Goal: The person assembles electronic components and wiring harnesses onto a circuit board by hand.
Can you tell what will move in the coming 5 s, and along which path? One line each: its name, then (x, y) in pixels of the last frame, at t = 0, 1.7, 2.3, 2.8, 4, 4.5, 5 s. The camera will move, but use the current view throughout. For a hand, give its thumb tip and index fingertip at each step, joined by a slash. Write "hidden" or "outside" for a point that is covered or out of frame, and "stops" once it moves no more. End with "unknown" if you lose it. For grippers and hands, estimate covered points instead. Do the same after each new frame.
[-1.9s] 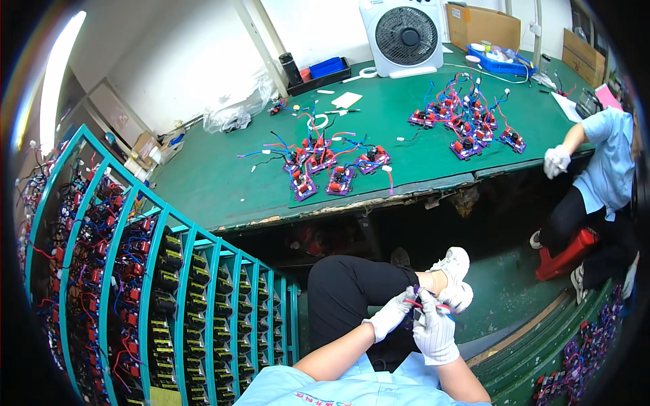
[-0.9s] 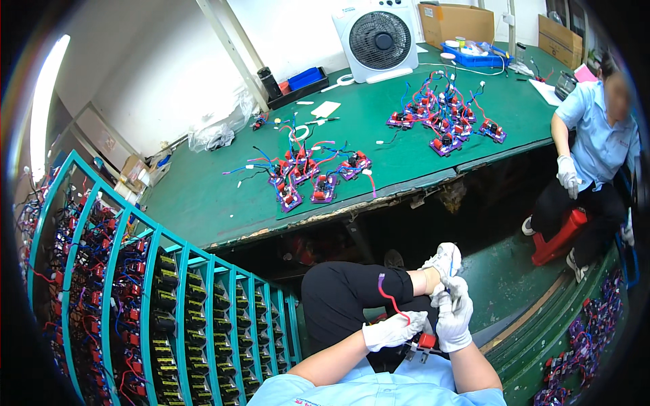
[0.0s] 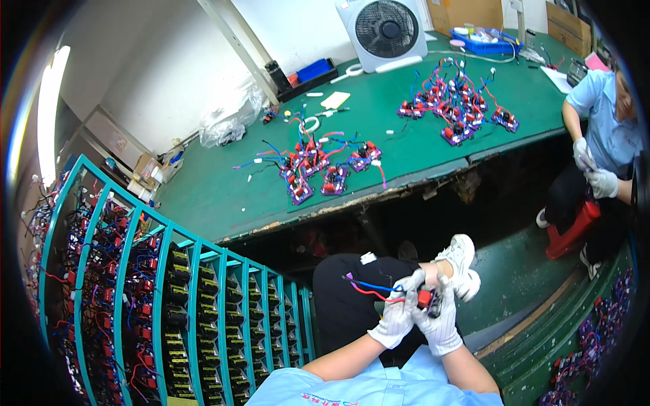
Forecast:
purple circuit board with wires: (427, 300) (435, 307) (444, 312) (421, 312) (429, 313) (417, 299) (419, 289)
left hand: (416, 289)/(418, 276) (434, 319)/(438, 285) (433, 330)/(439, 295) (401, 296)/(428, 300) (403, 307)/(408, 293) (387, 297)/(392, 282) (415, 297)/(408, 273)
right hand: (412, 312)/(436, 278) (457, 288)/(442, 280) (463, 307)/(459, 278) (436, 320)/(456, 273) (450, 299)/(444, 289) (428, 308)/(440, 285) (416, 314)/(439, 285)

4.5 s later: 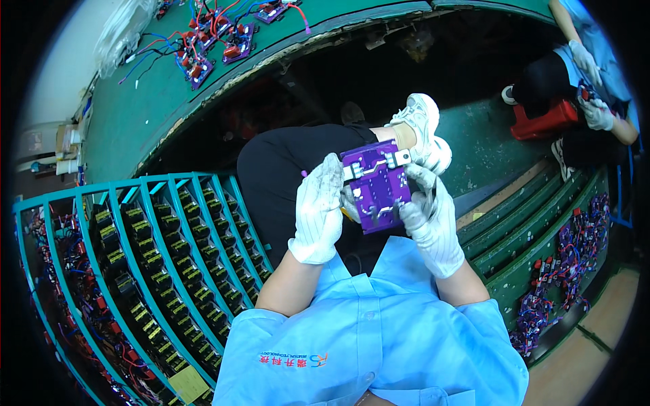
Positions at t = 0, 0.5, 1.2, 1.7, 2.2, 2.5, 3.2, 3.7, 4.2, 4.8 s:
purple circuit board with wires: (377, 187) (380, 176) (388, 181) (388, 186) (385, 190) (380, 194) (385, 190) (384, 188) (369, 203) (138, 122)
flat metal blade tool with black end: hidden hidden (449, 187) (450, 192) (447, 196) (441, 200) (442, 190) (445, 189) (429, 204) hidden
left hand: (335, 187)/(338, 163) (376, 191)/(358, 151) (368, 184)/(361, 155) (323, 172)/(358, 158) (320, 173)/(354, 157) (310, 172)/(354, 162) (311, 175)/(355, 159) (305, 171)/(356, 156) (333, 183)/(370, 174) (153, 114)/(150, 119)
right hand: (400, 208)/(408, 167) (381, 218)/(408, 167) (421, 192)/(412, 175) (444, 190)/(417, 178) (445, 192)/(416, 182) (436, 198)/(406, 186) (428, 196)/(405, 184) (422, 197)/(407, 180) (397, 213)/(392, 198) (394, 195)/(392, 168)

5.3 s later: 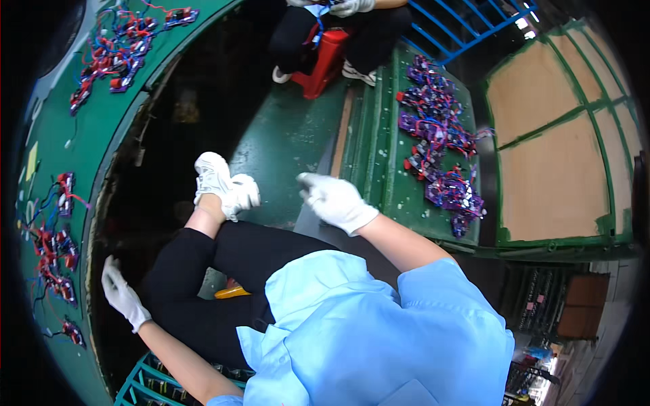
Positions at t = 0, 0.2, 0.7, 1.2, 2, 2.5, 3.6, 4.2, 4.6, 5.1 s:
purple circuit board with wires: (418, 164) (418, 164) (416, 169) (313, 226) (233, 272) (222, 277) (219, 268) (187, 281) (195, 265) (221, 266)
flat metal blade tool with black end: hidden hidden hidden (340, 173) (238, 224) (242, 234) hidden (251, 259) (245, 267) (239, 277)
left hand: (111, 269)/(110, 262) (140, 248)/(141, 242) (138, 256)/(137, 249) (238, 262)/(205, 244) (263, 265)/(210, 266) (246, 272)/(218, 251) (228, 272)/(245, 259) (218, 303)/(164, 277) (192, 256)/(195, 247) (227, 259)/(219, 247)
right hand: (310, 194)/(306, 182) (396, 176)/(394, 168) (418, 155)/(418, 148) (327, 171)/(309, 167) (219, 228)/(204, 225) (218, 228)/(201, 231) (251, 289)/(228, 288) (232, 245)/(216, 234) (235, 269)/(209, 249) (238, 249)/(216, 227)

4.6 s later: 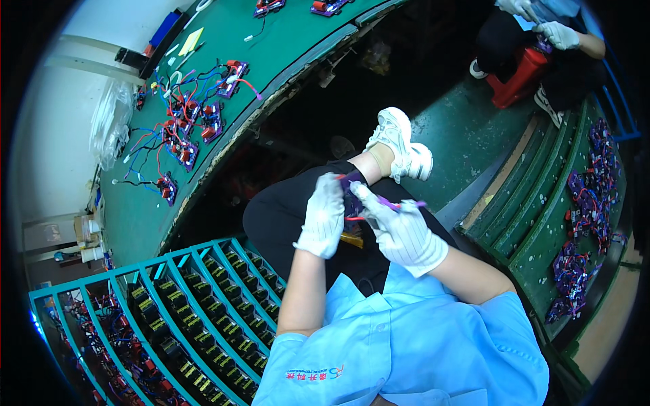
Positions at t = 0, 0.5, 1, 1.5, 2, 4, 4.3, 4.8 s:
purple circuit board with wires: (351, 198) (371, 213) (382, 209) (365, 217) (386, 258) (387, 205) (387, 217) (405, 218)
flat metal blade tool with black end: (387, 225) (375, 230) (364, 235) (455, 202) hidden hidden hidden (428, 178)
left hand: (339, 187)/(344, 181) (368, 208)/(364, 193) (371, 219)/(378, 207) (328, 196)/(379, 197) (386, 231)/(388, 236) (356, 223)/(361, 215) (342, 237)/(355, 249) (388, 269)/(355, 190)
right hand: (376, 222)/(364, 190) (386, 205)/(379, 175) (373, 235)/(352, 199) (417, 201)/(417, 163) (403, 193)/(396, 164) (395, 188)/(403, 161) (394, 194)/(395, 167) (433, 197)/(401, 167)

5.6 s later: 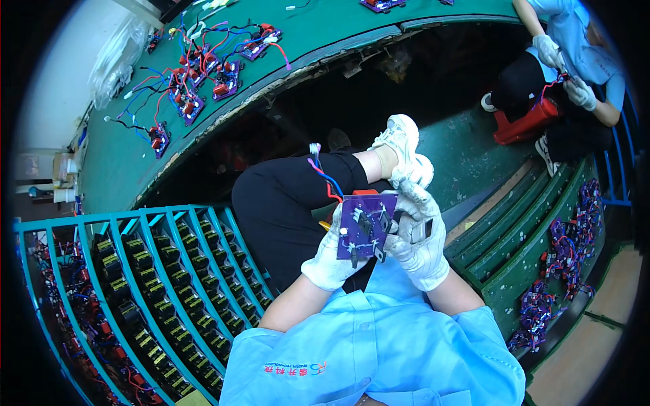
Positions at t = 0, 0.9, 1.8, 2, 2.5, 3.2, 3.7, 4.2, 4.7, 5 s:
purple circuit board with wires: (367, 225) (375, 221) (381, 235) (374, 231) (372, 196) (376, 203) (377, 205) (375, 201) (356, 198) (346, 191)
flat metal blade tool with black end: (418, 229) hidden (428, 197) (424, 196) (427, 199) (431, 202) (435, 204) (430, 201) (409, 214) (390, 210)
left hand: (332, 208)/(377, 203) (357, 220)/(355, 219) (342, 226)/(350, 221) (331, 219)/(354, 224) (364, 218)/(353, 207) (339, 219)/(354, 210) (317, 206)/(353, 206) (316, 204)/(351, 204) (345, 207)/(345, 209) (335, 204)/(333, 205)
right hand: (395, 244)/(407, 179) (367, 235)/(388, 194) (413, 205)/(396, 198) (413, 199)/(390, 193) (372, 230)/(396, 179) (415, 205)/(399, 187) (433, 203)/(403, 187) (433, 199)/(399, 185) (403, 213)/(402, 175) (394, 221)/(399, 185)

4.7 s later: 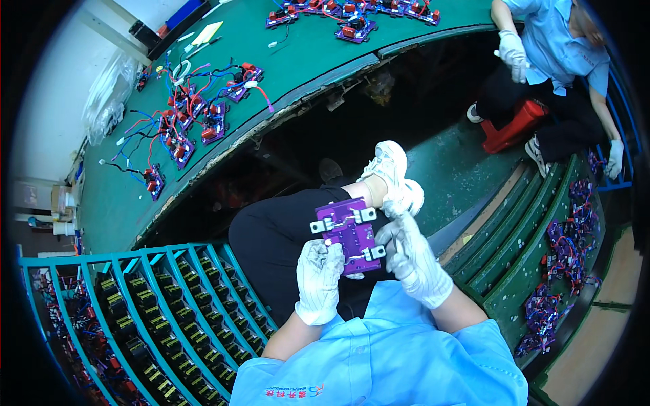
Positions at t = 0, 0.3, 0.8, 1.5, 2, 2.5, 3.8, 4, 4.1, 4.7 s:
purple circuit board with wires: (347, 236) (343, 231) (346, 235) (346, 238) (348, 238) (348, 226) (159, 187) (150, 181) (140, 164) (140, 164)
flat metal blade tool with black end: (399, 247) (381, 245) (375, 252) (367, 250) (366, 254) (390, 224) hidden hidden hidden hidden
left hand: (337, 246)/(338, 247) (327, 243)/(326, 244) (326, 249)/(320, 246) (324, 249)/(319, 248) (322, 247)/(321, 250) (319, 238)/(325, 239) (185, 180)/(178, 186) (174, 175)/(164, 180) (171, 175)/(157, 181) (286, 163)/(285, 157)
right hand: (393, 247)/(390, 209) (385, 255)/(388, 220) (377, 266)/(379, 251) (375, 265)/(378, 254) (376, 271)/(378, 256) (388, 245)/(386, 224) (368, 233)/(365, 211) (360, 233)/(359, 214) (360, 235)/(359, 219) (447, 234)/(446, 225)

